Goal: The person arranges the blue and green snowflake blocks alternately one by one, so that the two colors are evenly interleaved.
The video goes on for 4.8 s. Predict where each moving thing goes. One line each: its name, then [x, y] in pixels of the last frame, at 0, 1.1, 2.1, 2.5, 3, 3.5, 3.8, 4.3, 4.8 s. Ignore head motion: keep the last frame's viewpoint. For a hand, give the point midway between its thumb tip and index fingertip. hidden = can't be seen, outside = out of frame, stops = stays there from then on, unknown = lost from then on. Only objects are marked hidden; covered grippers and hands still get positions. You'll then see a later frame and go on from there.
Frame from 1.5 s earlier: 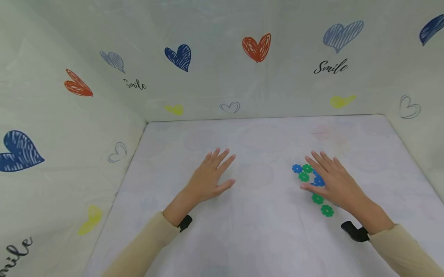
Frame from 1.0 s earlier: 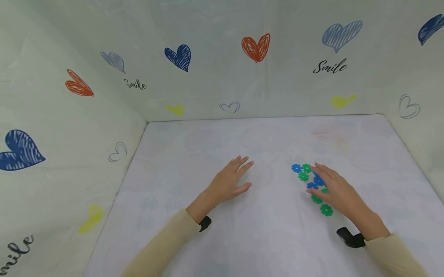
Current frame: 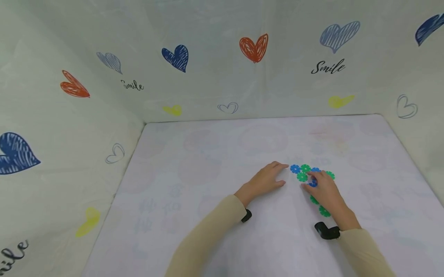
blue snowflake block: [295, 168] [295, 168] [295, 168] [295, 169] [293, 169] [280, 165] [266, 162] [248, 158] [227, 156]
left hand: [287, 175] [296, 169] [296, 169] [296, 170] [293, 169] [280, 166] [266, 163] [247, 160] [225, 158]

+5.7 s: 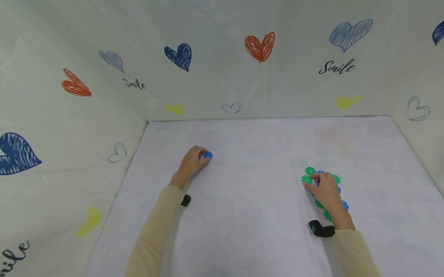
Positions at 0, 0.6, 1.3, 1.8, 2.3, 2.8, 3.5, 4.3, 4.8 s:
green snowflake block: [307, 179] [307, 179] [307, 179] [306, 179] [306, 179] [300, 173] [260, 163] [232, 156] [221, 154]
right hand: [308, 183] [308, 183] [308, 183] [307, 182] [307, 181] [301, 174] [262, 162] [232, 156] [221, 155]

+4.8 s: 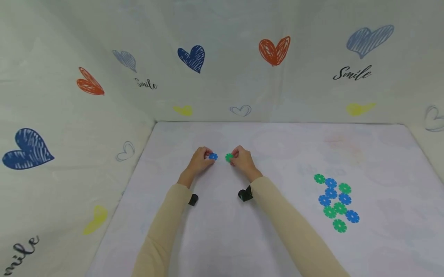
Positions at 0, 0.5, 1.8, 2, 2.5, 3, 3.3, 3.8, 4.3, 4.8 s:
right hand: [229, 158] [224, 156] [221, 157] [221, 157] [220, 157] [220, 157] [220, 157] [223, 156] [236, 157] [265, 167]

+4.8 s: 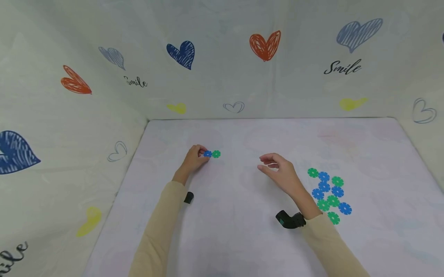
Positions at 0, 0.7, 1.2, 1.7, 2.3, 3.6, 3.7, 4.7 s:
left hand: [205, 155] [205, 154] [205, 154] [205, 154] [205, 155] [209, 152] [211, 152] [214, 154]
right hand: [258, 163] [303, 175] [316, 188] [317, 195] stops

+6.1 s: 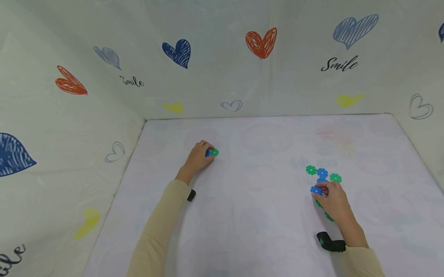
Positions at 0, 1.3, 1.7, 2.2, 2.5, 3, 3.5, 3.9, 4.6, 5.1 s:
blue snowflake block: [316, 190] [315, 190] [313, 187] [285, 175] [268, 169] [246, 163] [234, 157] [227, 156] [224, 153] [223, 153]
right hand: [316, 194] [315, 192] [311, 189] [285, 174] [268, 168] [245, 162] [232, 156] [226, 155] [224, 152] [223, 152]

